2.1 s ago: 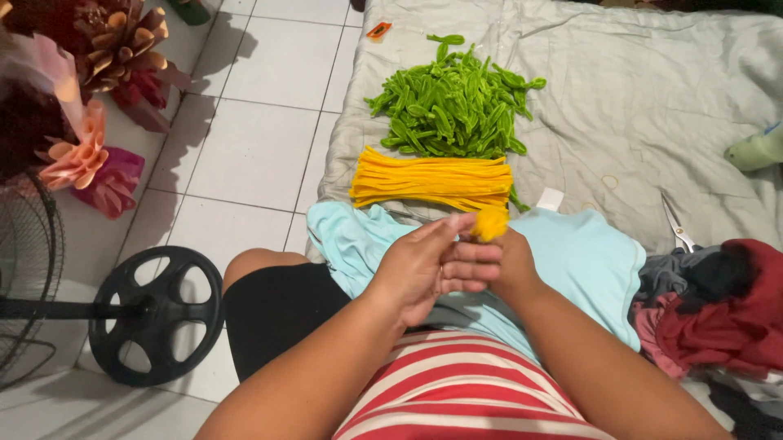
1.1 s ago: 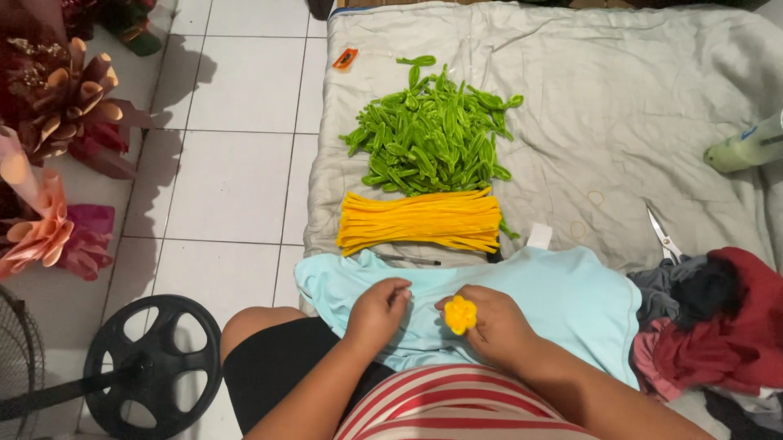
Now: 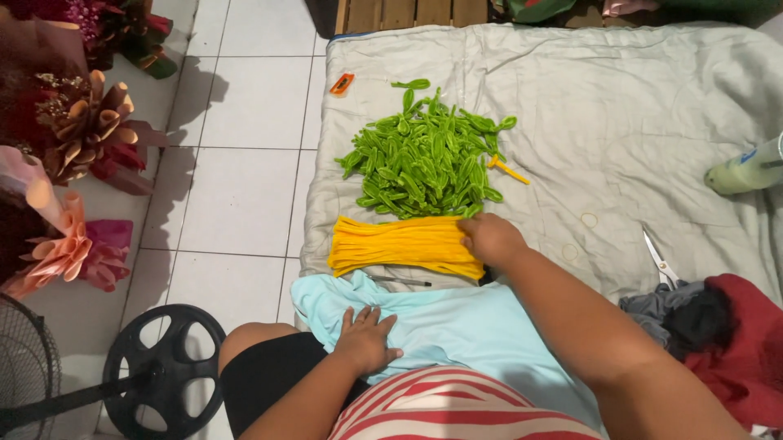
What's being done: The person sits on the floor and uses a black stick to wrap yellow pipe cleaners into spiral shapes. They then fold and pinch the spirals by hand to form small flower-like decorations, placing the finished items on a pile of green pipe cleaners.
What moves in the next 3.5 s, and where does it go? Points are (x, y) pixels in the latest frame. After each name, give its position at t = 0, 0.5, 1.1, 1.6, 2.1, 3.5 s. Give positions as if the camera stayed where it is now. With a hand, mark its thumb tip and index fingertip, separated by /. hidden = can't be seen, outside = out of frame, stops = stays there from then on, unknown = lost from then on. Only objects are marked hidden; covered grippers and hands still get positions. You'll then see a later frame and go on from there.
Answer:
thin pen with black tip: (405, 281) (405, 281) (405, 281) (377, 264) (379, 275) (449, 294)
left hand: (403, 352)/(395, 316) (397, 316)/(394, 293) (392, 286)/(393, 288) (371, 286)/(375, 275) (377, 284)/(383, 287) (450, 298)/(447, 288)
right hand: (463, 239)/(459, 222) (489, 230)/(487, 228) (489, 233)/(489, 218) (475, 241)/(477, 235) (484, 244)/(483, 239) (562, 265)/(569, 241)

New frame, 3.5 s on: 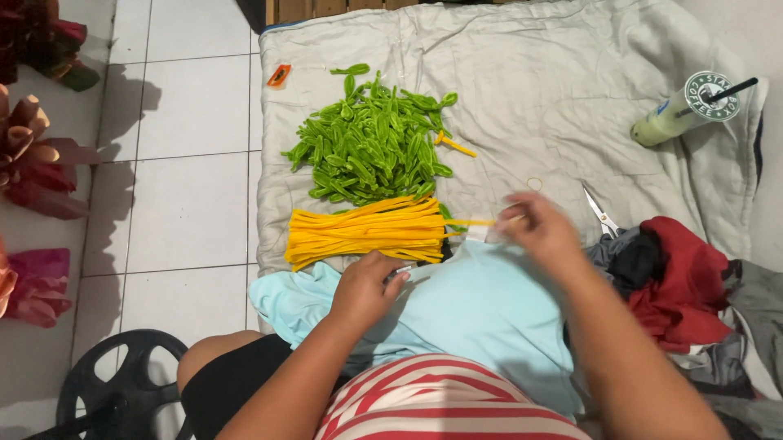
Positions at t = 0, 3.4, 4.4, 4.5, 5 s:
thin pen with black tip: (403, 270) (380, 291) stops
black straw-like stick: (730, 90) hidden (734, 326) (763, 349) (774, 255)
single yellow pipe cleaner: (462, 222) (451, 233) stops
left hand: (404, 274)/(401, 265) (362, 310)/(358, 304) stops

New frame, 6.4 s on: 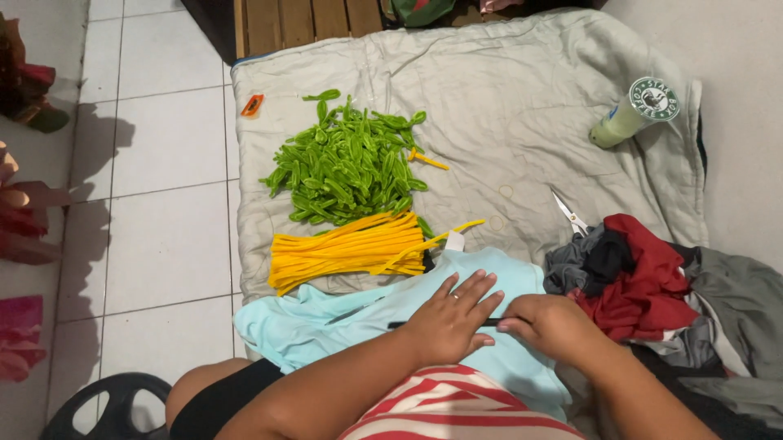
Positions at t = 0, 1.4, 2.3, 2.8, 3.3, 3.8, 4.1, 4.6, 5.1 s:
black straw-like stick: (471, 323) (476, 230) (359, 254) (326, 274) (322, 286) (322, 304) (327, 325) (333, 335) (331, 335)
single yellow pipe cleaner: (429, 243) (429, 243) (429, 243) (430, 239) (380, 213) (331, 308) (333, 326) (338, 327) (339, 332)
left hand: (491, 341)/(500, 295) (468, 286)/(470, 247) (355, 257)/(373, 262) (322, 270)/(340, 259) (321, 284)/(338, 276) (307, 315)/(333, 335) (309, 330)/(328, 358) (323, 339)/(337, 353) (314, 339)/(331, 361)
right hand: (503, 326)/(509, 323) (536, 239)/(524, 227) (530, 250)/(527, 230) (393, 258)/(390, 254) (377, 216)/(372, 218) (334, 316)/(337, 328) (335, 332)/(343, 340) (347, 337)/(346, 333) (351, 339)/(352, 338)

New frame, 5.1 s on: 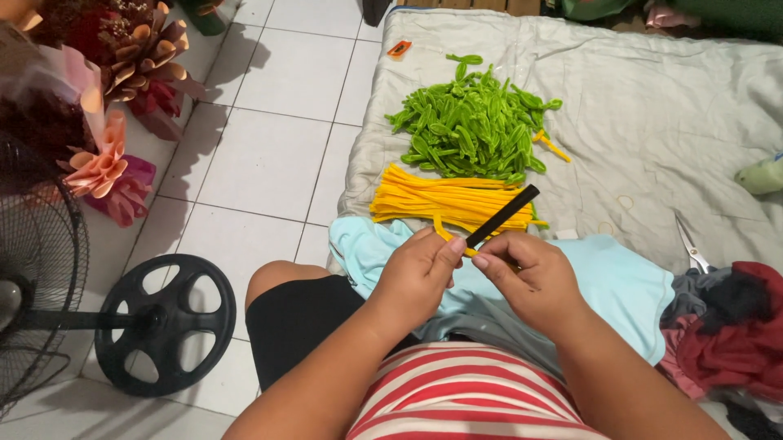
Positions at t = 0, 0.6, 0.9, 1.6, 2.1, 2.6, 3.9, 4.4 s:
black straw-like stick: (471, 241) (488, 283) (461, 240) (496, 310) (480, 261) (497, 312) (463, 270) (486, 265)
single yellow pipe cleaner: (465, 249) (489, 270) (461, 251) (499, 298) (478, 259) (494, 304) (473, 263) (485, 264)
left hand: (459, 236)/(457, 269) (484, 273)/(474, 298) (451, 237)/(456, 261) (496, 297)/(487, 319) (473, 248)/(483, 277) (497, 298)/(481, 326) (474, 265)/(472, 273) (476, 256)/(478, 280)
right hand: (481, 257)/(478, 258) (498, 243)/(502, 241) (474, 276)/(483, 274) (509, 273)/(514, 274) (499, 280)/(509, 281) (506, 285)/(506, 289) (486, 271)/(501, 262) (516, 277)/(519, 278)

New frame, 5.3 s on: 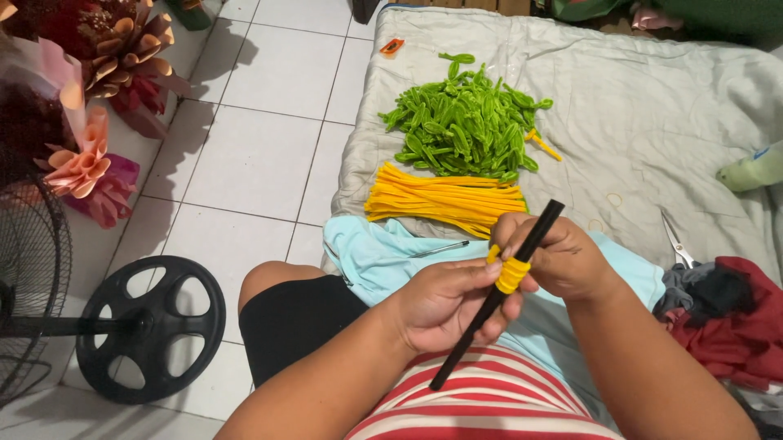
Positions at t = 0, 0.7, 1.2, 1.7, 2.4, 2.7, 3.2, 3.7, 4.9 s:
black straw-like stick: (497, 295) (487, 294) (481, 291) (482, 291) (481, 278) (488, 259) (480, 250) (476, 234) (475, 224)
single yellow pipe cleaner: (511, 274) (503, 265) (496, 260) (496, 261) (494, 254) (491, 249) (483, 244) (494, 236) (491, 227)
left hand: (498, 264)/(520, 285) (492, 261)/(506, 260) (488, 255)/(512, 246) (489, 255)/(514, 244) (486, 257)/(499, 250) (486, 259)/(495, 265) (486, 258)/(483, 271) (483, 244)/(492, 217) (477, 217)/(480, 223)
right hand: (521, 252)/(506, 252) (504, 228)/(485, 206) (539, 255)/(520, 254) (534, 272)/(512, 271) (540, 269)/(548, 246) (514, 250)/(511, 231) (503, 250)/(496, 239) (517, 232)/(498, 240) (493, 233)/(495, 237)

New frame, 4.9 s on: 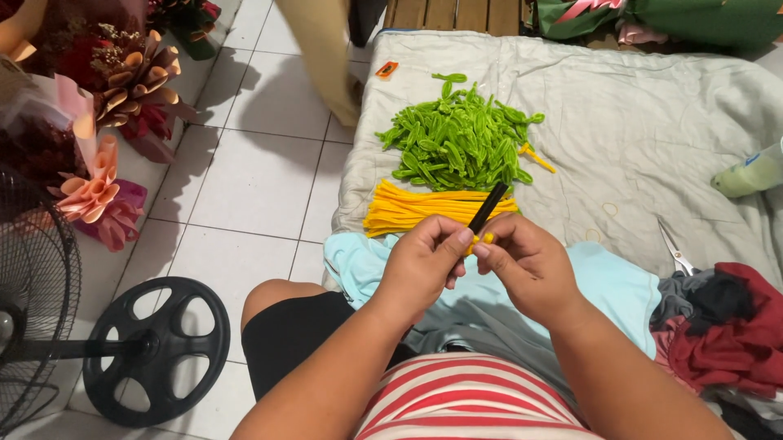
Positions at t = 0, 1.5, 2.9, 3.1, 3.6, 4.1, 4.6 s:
black straw-like stick: (466, 238) (456, 263) (458, 269) (460, 268) (462, 242) (455, 235) (451, 230)
single yellow pipe cleaner: (481, 241) (475, 233) (470, 235) (470, 237) (483, 259) (470, 240) (469, 235)
left hand: (468, 232)/(470, 237) (463, 223)/(465, 226) (460, 227)/(460, 231) (462, 228)/(462, 231) (469, 239)/(465, 232) (459, 224)/(457, 228) (453, 224)/(453, 224)
right hand: (482, 247)/(485, 250) (481, 235)/(480, 234) (477, 228)/(469, 225) (480, 231)/(474, 225) (481, 251)/(479, 260) (474, 239)/(477, 236) (474, 247)/(489, 212)

